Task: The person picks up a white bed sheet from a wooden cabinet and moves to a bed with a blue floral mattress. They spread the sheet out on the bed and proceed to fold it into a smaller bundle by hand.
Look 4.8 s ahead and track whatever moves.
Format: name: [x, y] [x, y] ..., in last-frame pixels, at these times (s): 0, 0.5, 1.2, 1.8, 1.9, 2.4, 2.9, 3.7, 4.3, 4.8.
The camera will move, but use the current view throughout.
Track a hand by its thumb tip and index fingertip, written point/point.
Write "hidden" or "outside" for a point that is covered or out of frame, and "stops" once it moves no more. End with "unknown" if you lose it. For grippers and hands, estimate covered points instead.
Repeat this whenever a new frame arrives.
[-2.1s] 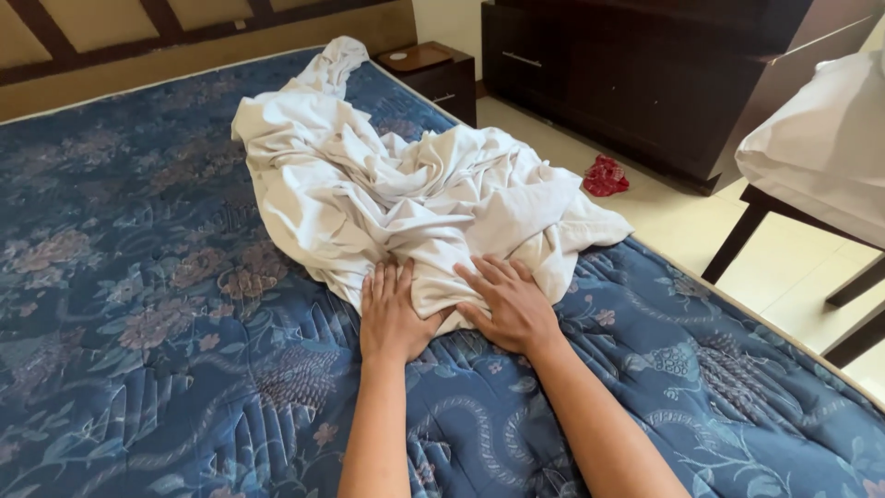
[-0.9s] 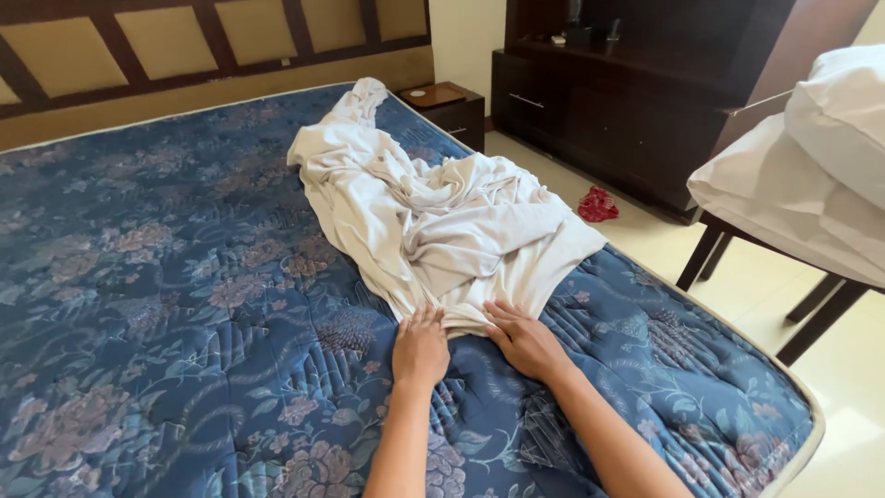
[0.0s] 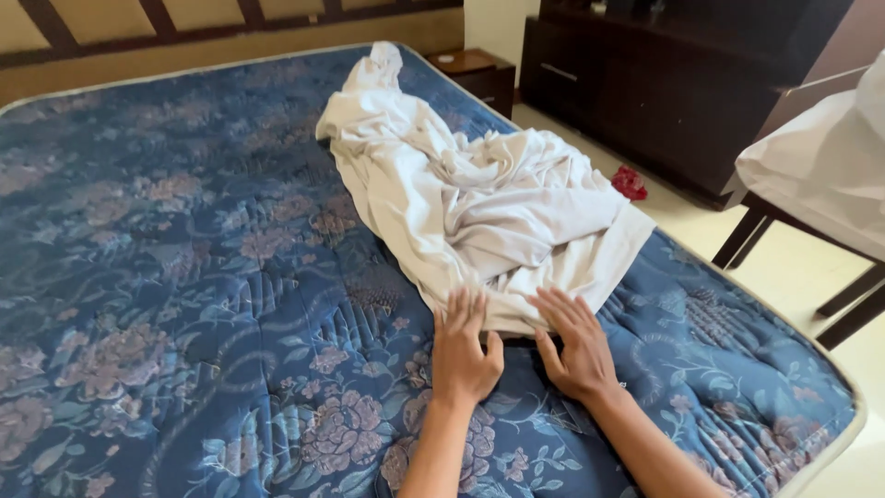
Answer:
white bed sheet: [470, 196] [455, 209] [447, 205] [422, 220] [419, 220] [430, 220] [426, 212] [437, 225] [448, 228] [459, 230]
left hand: [491, 331]/[478, 290] [418, 273]/[366, 248] [391, 302]/[386, 282] [402, 362]/[389, 341] [400, 362]/[387, 339] [427, 311]/[369, 279] [439, 331]/[361, 282] [432, 354]/[366, 311] [439, 357]/[380, 316] [442, 380]/[389, 331]
right hand: [540, 334]/[531, 299] [427, 348]/[450, 279] [452, 341]/[438, 311] [462, 373]/[453, 361] [462, 371]/[454, 362] [486, 357]/[482, 326] [458, 347]/[460, 304] [463, 367]/[456, 308] [462, 362]/[462, 322] [470, 358]/[472, 328]

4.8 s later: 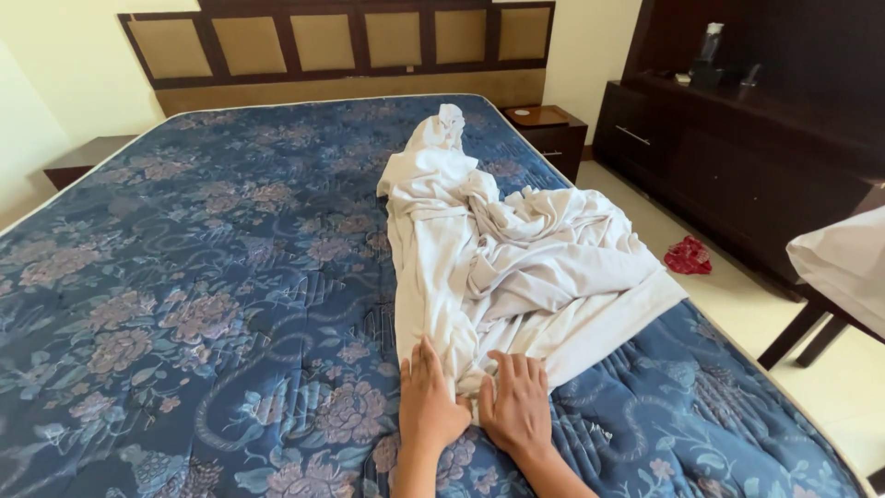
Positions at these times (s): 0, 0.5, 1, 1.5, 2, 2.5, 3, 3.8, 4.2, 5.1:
white bed sheet: [501, 263] [505, 275] [509, 276] [496, 279] [489, 278] [503, 279] [500, 285] [499, 275] [501, 280] [506, 285]
left hand: [460, 396]/[422, 339] [459, 401]/[424, 346] [435, 417]/[402, 360] [551, 433]/[516, 365] [523, 419]/[524, 371] [516, 433]/[540, 401] [554, 440]/[526, 358] [568, 415]/[564, 377] [569, 416]/[560, 365] [579, 411]/[549, 358]
right hand: [485, 379]/[493, 352] [486, 393]/[503, 371] [472, 435]/[496, 409] [520, 388]/[522, 358] [533, 364]/[555, 332] [541, 396]/[555, 372] [568, 390]/[572, 358] [567, 407]/[574, 366] [575, 409]/[597, 370] [614, 405]/[617, 386]

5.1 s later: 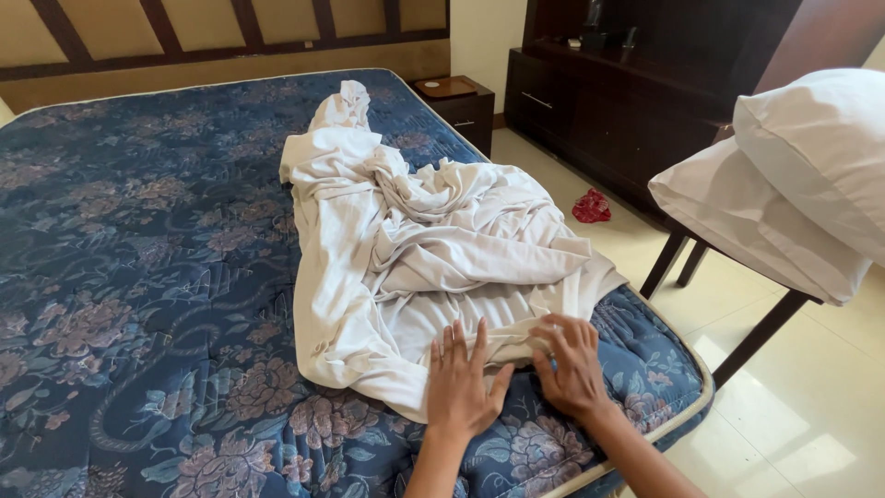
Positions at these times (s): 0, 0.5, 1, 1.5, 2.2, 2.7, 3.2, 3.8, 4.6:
white bed sheet: [422, 256] [425, 253] [421, 256] [424, 260] [434, 259] [436, 256] [438, 255] [438, 253] [451, 254]
left hand: [505, 363]/[473, 319] [524, 344]/[488, 306] [517, 349]/[509, 322] [520, 358]/[519, 332] [529, 390]/[533, 362] [537, 381]/[520, 349] [598, 358]/[564, 320] [599, 366]/[587, 334] [616, 404]/[616, 371]
right hand: [534, 350]/[535, 333] [529, 330]/[533, 291] [523, 341]/[534, 306] [530, 346]/[560, 322] [548, 379]/[581, 389] [569, 362]/[575, 344] [588, 335]/[580, 310] [600, 337]/[603, 313] [627, 369]/[655, 351]

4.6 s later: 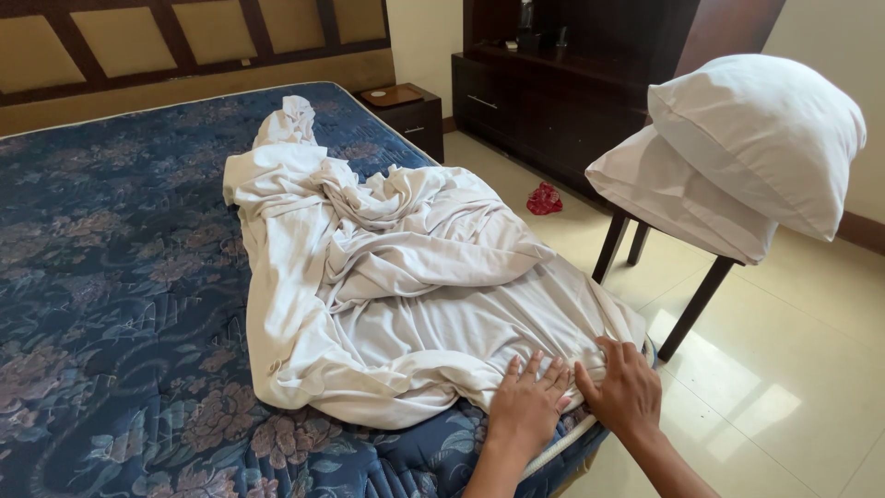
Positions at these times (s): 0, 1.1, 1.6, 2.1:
left hand: [570, 398]/[568, 366] [490, 395]/[484, 339] [488, 407]/[483, 347] [488, 422]/[481, 358]
right hand: [577, 363]/[601, 342] [523, 345]/[547, 311] [520, 371]/[550, 328] [522, 381]/[549, 339]

